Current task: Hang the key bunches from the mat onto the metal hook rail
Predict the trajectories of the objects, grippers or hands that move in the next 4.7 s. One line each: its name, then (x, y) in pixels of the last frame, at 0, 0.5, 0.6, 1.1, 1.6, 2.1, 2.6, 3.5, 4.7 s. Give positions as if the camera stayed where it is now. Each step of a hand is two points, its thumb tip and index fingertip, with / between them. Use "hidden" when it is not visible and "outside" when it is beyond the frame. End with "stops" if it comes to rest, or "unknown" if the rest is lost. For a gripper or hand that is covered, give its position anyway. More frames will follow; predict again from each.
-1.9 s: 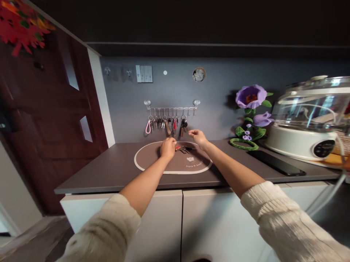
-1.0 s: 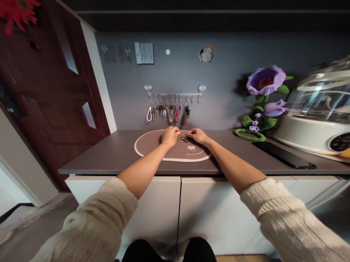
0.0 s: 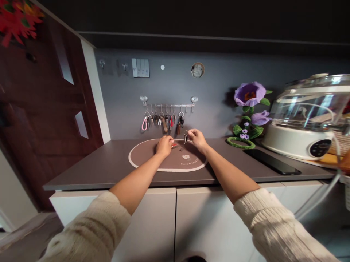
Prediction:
key bunch with large ring and metal clip: (185, 139) (189, 137) (189, 135) (190, 123) (187, 118) (186, 121) stops
right hand: (188, 131)/(188, 134) (192, 127)/(192, 130) (193, 125)/(193, 129) (193, 113)/(193, 119) (192, 108)/(190, 112) (191, 112)/(189, 115) unknown

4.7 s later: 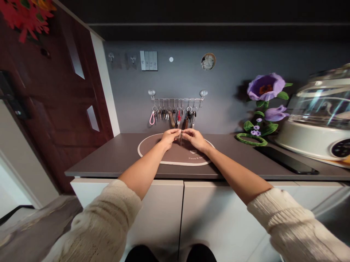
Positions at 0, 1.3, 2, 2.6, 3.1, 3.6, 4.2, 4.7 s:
key bunch with small red tag: (181, 136) (200, 124) (204, 111) (202, 111) (201, 111) (202, 117) (200, 112) (200, 112)
left hand: (182, 131)/(182, 130) (185, 139)/(185, 141) (185, 141)/(185, 143) (185, 140)/(185, 143) (185, 140)/(185, 142) (184, 139)/(184, 142) (174, 133)/(163, 112) (159, 157)/(142, 126)
right hand: (183, 134)/(182, 133) (201, 118)/(200, 121) (207, 107)/(206, 107) (205, 105)/(204, 106) (203, 108)/(202, 108) (203, 114)/(202, 114) (193, 125)/(200, 113) (188, 151)/(204, 125)

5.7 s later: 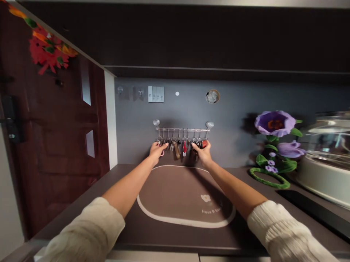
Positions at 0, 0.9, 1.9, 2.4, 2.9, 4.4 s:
key bunch with large ring and metal clip: (200, 146) (203, 138) hidden hidden hidden hidden
key bunch with small red tag: (205, 144) (210, 137) hidden hidden hidden (189, 180)
key bunch with pink loop strap: (161, 151) (162, 138) (164, 183) stops
key bunch with tan fob: (176, 150) (176, 142) hidden hidden hidden hidden
key bunch with long red fob: (185, 148) (185, 148) (185, 148) (184, 143) (187, 135) hidden
key bunch with dark brown strap: (194, 149) (196, 143) (202, 182) stops
left hand: (169, 143)/(163, 143) (170, 132)/(164, 133) (168, 168)/(165, 171) (170, 186)/(171, 174) (170, 185)/(170, 173) (148, 164)/(145, 188)
right hand: (193, 143)/(205, 139) (199, 134)/(209, 133) (191, 156)/(196, 155) (179, 144)/(180, 145) (181, 133)/(183, 137) (206, 166)/(208, 189)

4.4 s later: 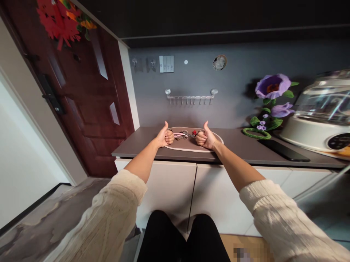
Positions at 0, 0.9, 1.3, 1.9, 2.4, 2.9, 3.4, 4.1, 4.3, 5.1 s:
key bunch with tan fob: hidden (171, 133) (171, 133) (171, 133) (171, 130) (172, 126) (173, 123) (175, 123) stops
left hand: (166, 121)/(165, 135) (170, 123)/(170, 125) (171, 129)/(173, 128) (170, 129)/(172, 129) (169, 125)/(172, 125) (170, 122)/(173, 121) (172, 119)/(174, 118) (172, 119)/(173, 117) (174, 119)/(174, 118) (176, 120)/(176, 120)
right hand: (207, 122)/(206, 136) (182, 119)/(181, 120) (182, 125)/(180, 124) (180, 127)/(178, 126) (181, 127)/(178, 127) (180, 125)/(178, 124) (176, 125)/(175, 123) (178, 121)/(177, 121) (179, 118)/(179, 119) (178, 121)/(177, 120)

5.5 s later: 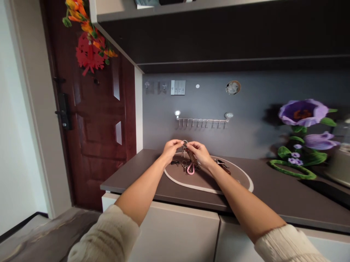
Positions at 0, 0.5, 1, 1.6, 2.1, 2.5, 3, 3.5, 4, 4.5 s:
key bunch with black-headed key: (175, 162) (175, 162) (175, 162) (175, 162) (175, 162) (175, 162) (175, 162) (175, 163) (177, 159) (180, 156)
key bunch with tan fob: (188, 150) (184, 147) (181, 135) stops
left hand: (184, 142)/(184, 143) (176, 137)/(178, 139) (169, 143)/(171, 145) (167, 144)/(170, 145) (167, 145)/(169, 146) (172, 150)/(172, 151) (177, 161)/(176, 160) (175, 159)/(175, 161) (178, 154)/(179, 155) (180, 151)/(179, 151)
right hand: (188, 144)/(187, 146) (182, 138)/(181, 140) (181, 127)/(181, 129) (180, 127)/(180, 128) (182, 131)/(181, 132) (186, 144)/(184, 144) (188, 155)/(186, 155) (185, 156)/(184, 156) (183, 157)/(182, 157) (182, 154)/(181, 154)

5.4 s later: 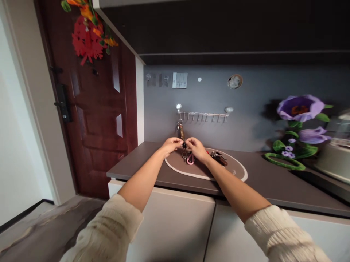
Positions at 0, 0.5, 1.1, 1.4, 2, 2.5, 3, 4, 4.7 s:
key bunch with black-headed key: (184, 145) (187, 129) (184, 126) stops
left hand: (183, 142)/(183, 142) (178, 145)/(179, 147) (177, 145)/(177, 147) (176, 145)/(177, 147) (179, 146)/(179, 147) (182, 150)/(183, 150) (183, 153)/(182, 155) (183, 144)/(183, 146) (185, 143)/(184, 144)
right hand: (186, 141)/(186, 143) (189, 126)/(188, 128) unknown

